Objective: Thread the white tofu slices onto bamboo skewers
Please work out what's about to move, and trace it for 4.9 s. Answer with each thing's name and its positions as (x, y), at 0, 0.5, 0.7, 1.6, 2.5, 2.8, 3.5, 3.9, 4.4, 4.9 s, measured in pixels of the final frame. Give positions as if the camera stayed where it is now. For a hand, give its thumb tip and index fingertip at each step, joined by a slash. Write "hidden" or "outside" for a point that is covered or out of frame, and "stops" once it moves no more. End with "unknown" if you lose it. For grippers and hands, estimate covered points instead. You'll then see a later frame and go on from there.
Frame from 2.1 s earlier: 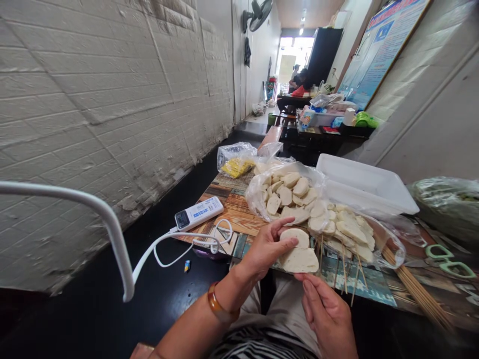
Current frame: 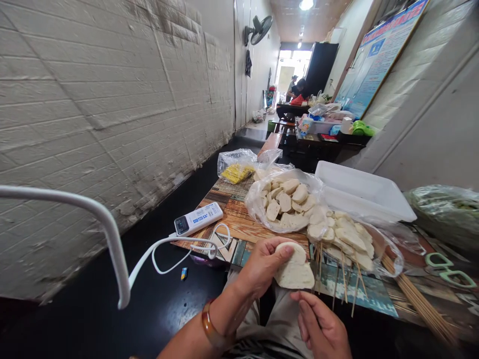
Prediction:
bamboo skewer with tofu: (296, 278) (301, 278) (314, 274) (327, 273) (319, 271) (317, 270) (308, 271) (301, 274) stops
white tofu slice: (291, 254) (296, 254) (313, 251) (326, 251) (317, 250) (316, 248) (304, 249) (296, 252) stops
white tofu slice: hidden hidden hidden hidden hidden (266, 209) (284, 220) (289, 224) (292, 227) (293, 228)
left hand: (296, 248)/(304, 251) (301, 251)/(308, 251) (284, 227)/(288, 223) unknown
right hand: (300, 301)/(290, 299) (302, 298)/(292, 296) (315, 296)/(305, 291) (324, 296)/(318, 288) (318, 294)/(310, 286) (316, 291)/(309, 285) (308, 292)/(300, 287) (304, 296)/(293, 292) stops

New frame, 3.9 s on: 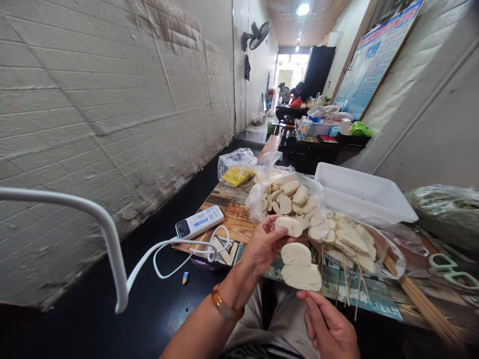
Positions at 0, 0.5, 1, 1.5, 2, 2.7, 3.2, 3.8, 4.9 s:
bamboo skewer with tofu: (302, 277) (303, 278) (303, 277) (303, 277) (308, 279) (300, 280) (304, 284) (306, 286) (307, 279)
white tofu slice: (296, 254) (297, 255) (298, 255) (299, 255) (304, 259) (296, 261) (301, 266) (303, 269) (305, 260)
white tofu slice: (289, 226) (292, 230) (293, 230) (295, 236) (301, 238) (290, 239) (295, 245) (296, 246) (299, 241)
left hand: (290, 229)/(281, 218) (292, 226)/(288, 218) (294, 230)/(289, 220) (299, 235)/(293, 225) (291, 231)/(294, 223) (295, 238)/(301, 236) (304, 245)/(309, 244) (302, 247)/(296, 226) (276, 226)/(296, 229)
right hand: (305, 300)/(295, 296) (307, 301)/(297, 299) (307, 299)/(297, 299) (306, 299)/(295, 300) (311, 299)/(300, 303) (307, 308)/(297, 306) (307, 306)/(297, 309) (309, 305)/(298, 312) (311, 293)/(301, 304)

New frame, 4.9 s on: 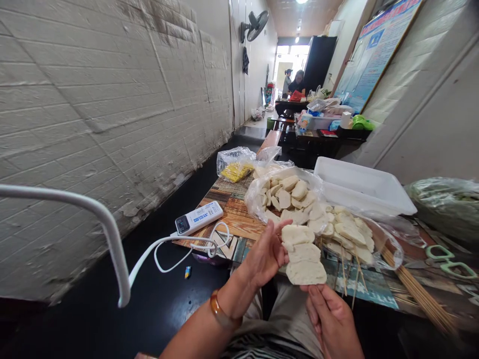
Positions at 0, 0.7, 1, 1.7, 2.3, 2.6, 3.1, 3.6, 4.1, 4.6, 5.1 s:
bamboo skewer with tofu: (305, 271) (306, 267) (302, 270) (300, 271) (295, 269) (294, 266) (297, 268) (298, 270) (392, 271) (383, 253) (374, 241)
white tofu slice: (303, 253) (303, 248) (298, 251) (296, 252) (290, 251) (289, 248) (291, 251) (293, 252) (392, 249) (385, 231) (376, 219)
white tofu slice: (298, 235) (298, 231) (293, 233) (291, 233) (287, 232) (286, 229) (288, 232) (289, 232) (388, 232) (394, 213) (386, 203)
left hand: (274, 220)/(294, 223) (297, 251)/(303, 233) (288, 229)/(300, 233) (283, 225)/(294, 231) (292, 230)/(294, 225) (290, 226)/(291, 222) (297, 231)/(298, 230) (292, 230)/(298, 231) (308, 235)/(314, 238) (403, 276)/(403, 293) (397, 264)/(392, 269)
right hand: (309, 285)/(300, 295) (310, 287)/(300, 288) (306, 291)/(296, 292) (304, 290)/(294, 292) (301, 286)/(290, 292) (301, 285)/(286, 287) (302, 287)/(288, 290) (302, 286)/(290, 294) (396, 294)/(383, 289) (383, 267)/(371, 281) (373, 265)/(356, 271)

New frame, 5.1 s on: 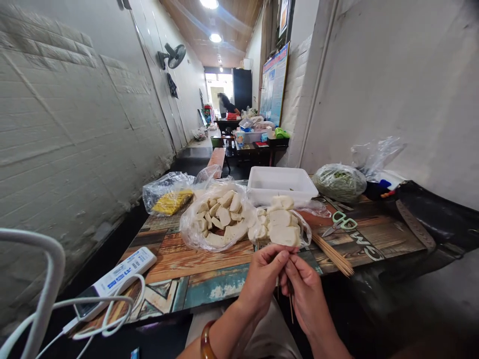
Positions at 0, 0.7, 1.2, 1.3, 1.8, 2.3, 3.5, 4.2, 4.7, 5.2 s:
bamboo skewer with tofu: (284, 236) (271, 235) (274, 234) (276, 235) (278, 228) (294, 231) (294, 235) stops
white tofu slice: (280, 218) (282, 225) (283, 226) (286, 228) (286, 221) (297, 222) hidden hidden hidden hidden
white tofu slice: (282, 203) (288, 212) (290, 219) (292, 221) (292, 216) (296, 215) hidden hidden hidden hidden
plastic bag of tofu skewers: (272, 225) (272, 225) (280, 228) (280, 228) (282, 227) (282, 226) (278, 228) (275, 231) stops
left hand: (292, 251)/(297, 255) (270, 243)/(267, 258) (265, 241)/(265, 255) (267, 242)/(267, 254) (268, 236)/(270, 241) (289, 247)/(295, 241) (305, 262)/(308, 252) (240, 264)/(242, 265) stops
right hand: (284, 258)/(278, 269) (319, 237)/(317, 228) (303, 221)/(303, 217) (303, 221)/(303, 216) (308, 217)/(303, 219) (308, 219)/(303, 219) (307, 236)/(304, 231) (314, 246)/(311, 235) (318, 246)/(317, 242) unknown

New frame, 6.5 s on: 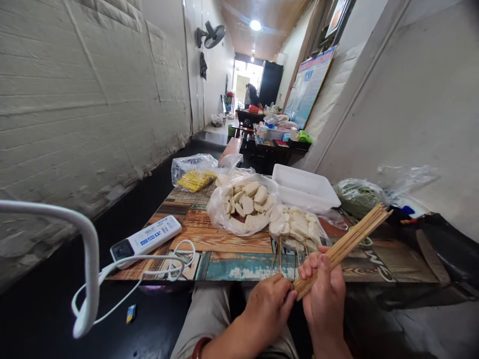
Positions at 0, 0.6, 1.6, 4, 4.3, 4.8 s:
bundle of bamboo skewers: (341, 250) (341, 261) (334, 261) (353, 269) stops
single bamboo skewer: hidden hidden (301, 286) (266, 269) (235, 262) (263, 274)
left hand: (291, 294)/(290, 304) (291, 299)/(295, 309) (287, 294)/(290, 307) (230, 252)/(228, 265) (233, 243)/(232, 254) (235, 244)/(236, 250)
right hand: (321, 254)/(320, 253) (332, 257)/(329, 257) (327, 258)/(322, 258) (250, 279)/(247, 279) (236, 253)/(231, 258) (264, 234)/(263, 231)

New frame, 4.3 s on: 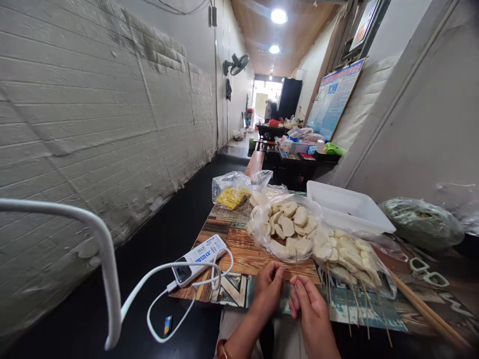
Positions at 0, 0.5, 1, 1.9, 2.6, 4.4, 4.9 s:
single bamboo skewer: (296, 291) (321, 307) (349, 311) (346, 312) (335, 279) hidden (338, 288)
plastic bag of tofu skewers: (348, 257) (348, 257) (361, 251) stops
left hand: (285, 267)/(285, 279) (288, 268)/(286, 274) (289, 270)/(287, 277) (292, 272)/(289, 273) (306, 291)/(305, 291) unknown
right hand: (296, 282)/(288, 285) (316, 260)/(313, 256) (341, 271)/(332, 272) (336, 276)/(325, 272) (331, 275)/(330, 268) unknown

